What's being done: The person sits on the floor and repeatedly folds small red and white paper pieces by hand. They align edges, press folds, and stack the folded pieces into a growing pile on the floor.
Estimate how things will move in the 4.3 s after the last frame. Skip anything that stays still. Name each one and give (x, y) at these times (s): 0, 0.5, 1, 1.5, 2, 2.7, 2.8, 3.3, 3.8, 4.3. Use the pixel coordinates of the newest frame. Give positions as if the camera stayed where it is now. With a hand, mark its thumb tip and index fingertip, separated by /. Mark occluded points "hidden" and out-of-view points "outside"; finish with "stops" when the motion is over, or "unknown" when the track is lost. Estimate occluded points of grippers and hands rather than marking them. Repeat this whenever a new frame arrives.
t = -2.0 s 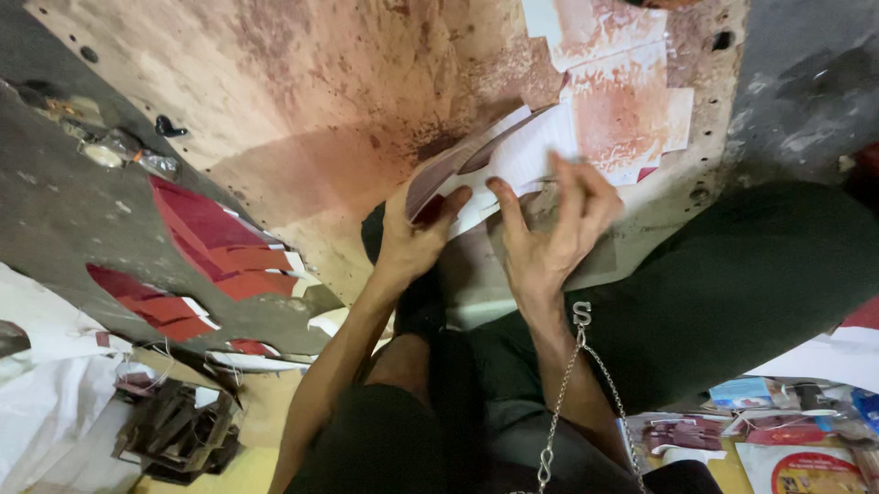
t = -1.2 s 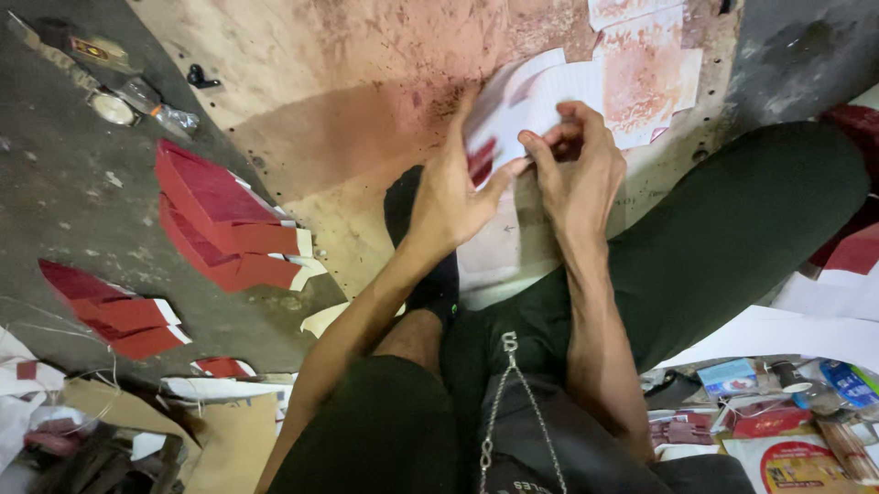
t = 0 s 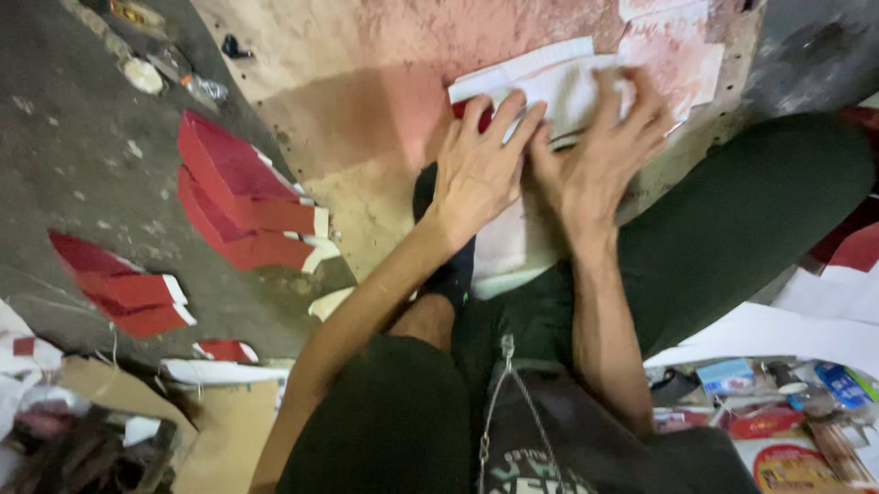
stack of red and white paper blanks: (543, 93) (543, 88) (544, 85) (547, 100) (540, 121) (543, 102) stops
round black and brown pressing weight: hidden hidden hidden hidden outside outside outside outside outside (853, 12)
small black earpiece: (235, 48) (235, 48) (235, 48) (235, 48) (235, 48) (274, 76) hidden hidden hidden hidden
left hand: (520, 167)/(541, 117) (520, 165)/(551, 112) (522, 156)/(548, 104) (505, 157)/(532, 112) (517, 197)/(535, 125) (291, 97)/(260, 64) (368, 195)/(347, 148) (521, 251)/(514, 210) (517, 168)/(513, 137) (526, 149)/(529, 99)
right hand: (564, 134)/(615, 88) (576, 123)/(664, 65) (567, 122)/(654, 47) (530, 133)/(608, 63) (557, 129)/(611, 73) (580, 149)/(620, 122) (685, 39)/outside outside (866, 49)/outside (717, 149)/(759, 130)

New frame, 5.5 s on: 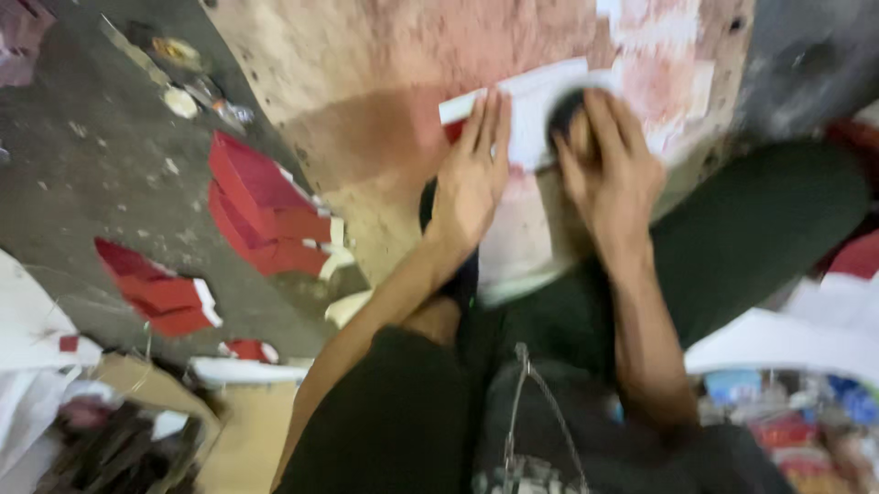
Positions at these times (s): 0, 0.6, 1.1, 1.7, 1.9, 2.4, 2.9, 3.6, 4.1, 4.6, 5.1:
stack of red and white paper blanks: (529, 117) (529, 117) (529, 117) (529, 117) (529, 117) (529, 117) (529, 117) (529, 117) (529, 117) (564, 149) (592, 152)
smaller stack of red and white paper blanks: hidden hidden hidden hidden hidden hidden hidden hidden hidden (390, 79) (325, 110)
round black and brown pressing weight: (580, 126) (649, 184) (557, 140) (583, 130) (631, 122) (633, 160) (641, 192) (572, 174) (739, 73) stops
left hand: (504, 186)/(513, 129) (513, 156)/(539, 95) (507, 206)/(504, 130) (512, 200)/(526, 147) (504, 189)/(552, 153) (508, 180)/(554, 144) (513, 176)/(554, 139) (530, 177)/(515, 100) (509, 160)/(531, 115) (362, 78)/(363, 38) (545, 157)/(572, 91)
right hand: (565, 150)/(595, 106) (618, 162)/(646, 115) (545, 179)/(569, 142) (573, 169)/(602, 135) (600, 158)/(627, 128) (601, 170)/(637, 135) (614, 182)/(650, 145) (548, 162)/(586, 135) (695, 95)/(754, 42) (555, 186)/(612, 101) (586, 194)/(634, 129)

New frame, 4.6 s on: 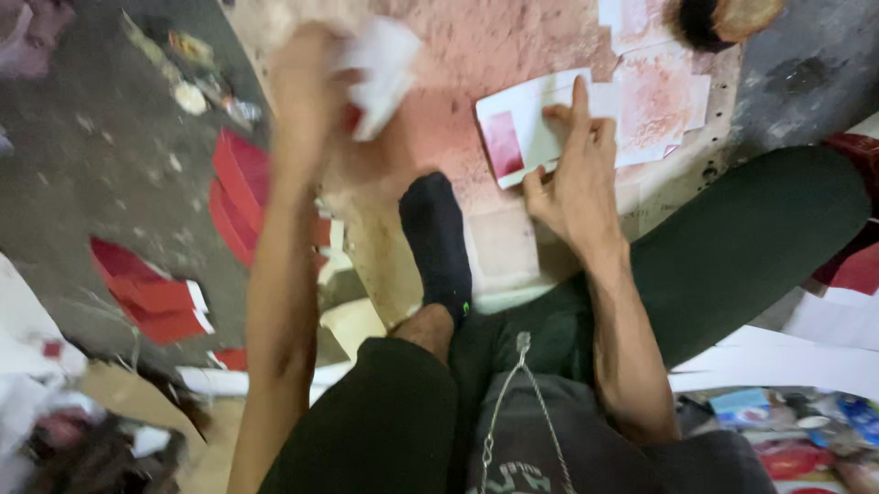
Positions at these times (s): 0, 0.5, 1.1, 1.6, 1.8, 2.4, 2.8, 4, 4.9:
stack of red and white paper blanks: (538, 126) (564, 131) (537, 164) (467, 202) (452, 192) (443, 192) (399, 200) (395, 166) (415, 180)
smaller stack of red and white paper blanks: (374, 75) (309, 108) stops
left hand: (345, 73)/(345, 36) (527, 144)/(548, 78) (509, 168)/(525, 116) (396, 232)/(403, 211) (430, 220)/(421, 203) (423, 224)/(416, 199) (394, 225)/(388, 186) (376, 191)/(362, 151) (419, 216)/(406, 181)
right hand: (538, 171)/(584, 81) (568, 177)/(607, 107) (632, 191)/(677, 157) (492, 223)/(485, 213) (464, 208)/(475, 210) (439, 215)/(464, 188) (523, 246)/(520, 251) (456, 222)/(472, 195) (484, 220)/(492, 200)

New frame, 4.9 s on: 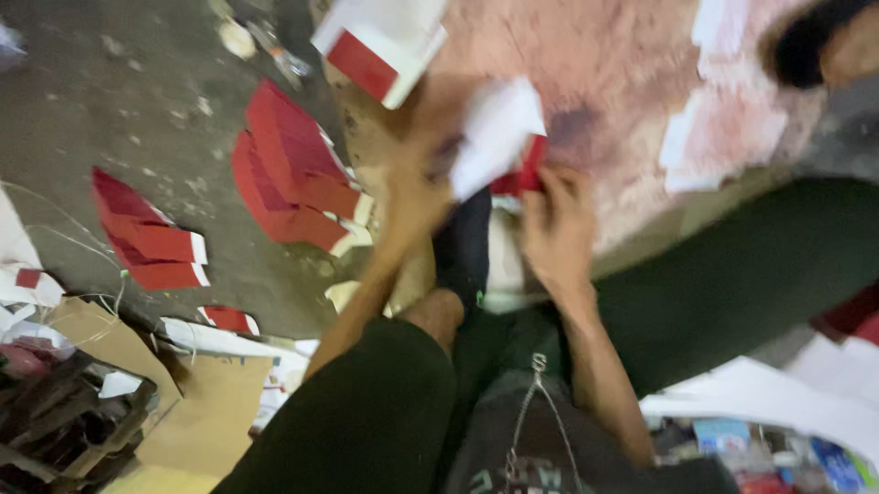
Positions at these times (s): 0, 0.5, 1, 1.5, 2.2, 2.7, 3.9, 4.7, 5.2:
stack of red and white paper blanks: (492, 134) (513, 177) (513, 166) (487, 139) (467, 112) (512, 154) (502, 165) (463, 112) (502, 154)
left hand: (481, 176)/(470, 135) (480, 172)/(472, 123) (476, 177)/(471, 153) (455, 166)/(444, 156) (435, 145)/(424, 109) (470, 156)/(453, 133) (475, 145)/(467, 114) (452, 154)/(447, 143) (479, 179)/(472, 152)
right hand: (544, 191)/(553, 171) (557, 166)/(552, 150) (550, 181)/(553, 150) (520, 201)/(539, 178) (551, 183)/(580, 169) (563, 171)/(549, 152) (545, 164)/(549, 141) (521, 170)/(541, 137) (558, 168)/(560, 144)

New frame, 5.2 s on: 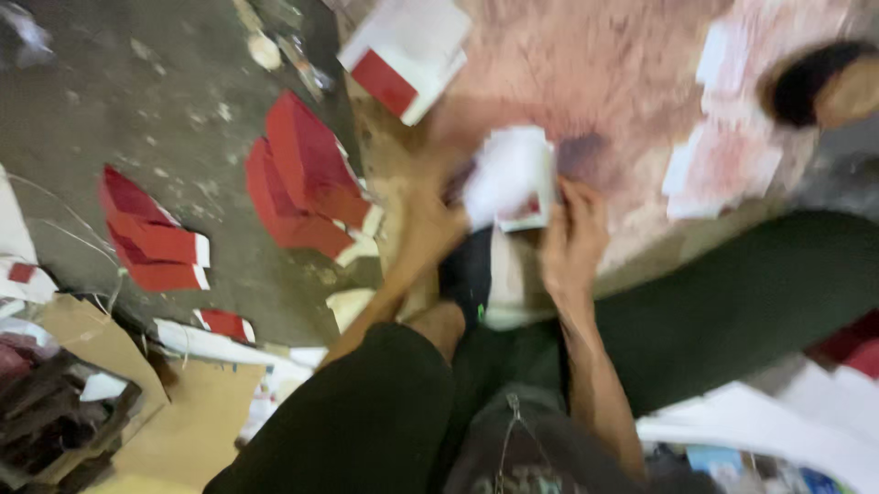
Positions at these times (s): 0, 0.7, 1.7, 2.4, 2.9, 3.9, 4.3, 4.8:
stack of red and white paper blanks: (501, 181) (493, 196) (491, 163) (493, 175) (490, 167) (492, 171) (491, 127) (490, 153)
left hand: (478, 204)/(472, 179) (467, 201)/(465, 168) (477, 162)/(473, 124) (487, 190)/(478, 164) (465, 184)/(465, 171) (474, 177)/(467, 164) (459, 177)/(437, 155) (471, 190)/(465, 158)
right hand: (553, 196)/(555, 174) (510, 188)/(515, 173) (522, 186)/(530, 166) (527, 205)/(533, 188) (529, 224)/(533, 214) (534, 186)/(530, 172) (522, 191)/(535, 172) (520, 200)/(526, 179)

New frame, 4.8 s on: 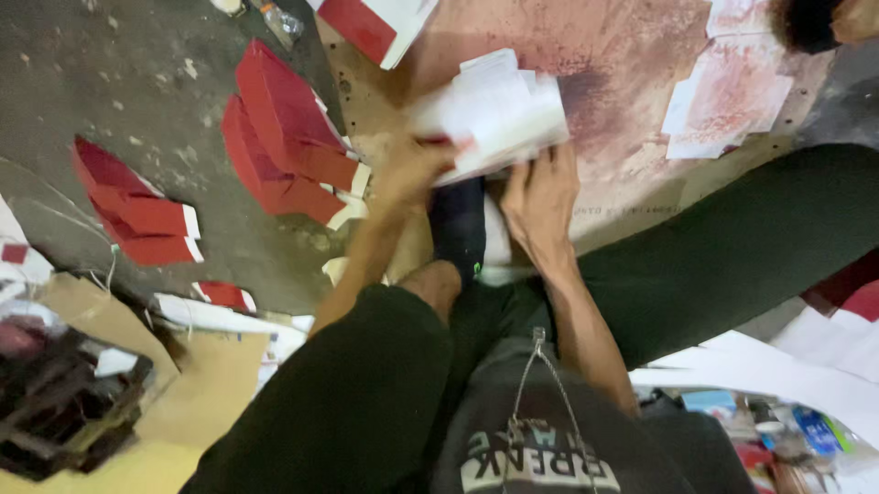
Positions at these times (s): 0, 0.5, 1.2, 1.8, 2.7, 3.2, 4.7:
stack of red and white paper blanks: (492, 126) (492, 162) (452, 139) (468, 119) (485, 105) (490, 95) (506, 162)
left hand: (472, 166)/(466, 132) (480, 158)/(470, 135) (447, 168)/(452, 144) (430, 132)/(413, 104) (462, 136)/(461, 108) (478, 191)/(474, 165) (470, 144)/(446, 106)
right hand: (522, 175)/(528, 153) (531, 178)/(532, 161) (517, 189)/(521, 169) (562, 303)/(565, 279) (534, 190)/(539, 168) (526, 182)/(532, 166) (531, 165)/(538, 138)

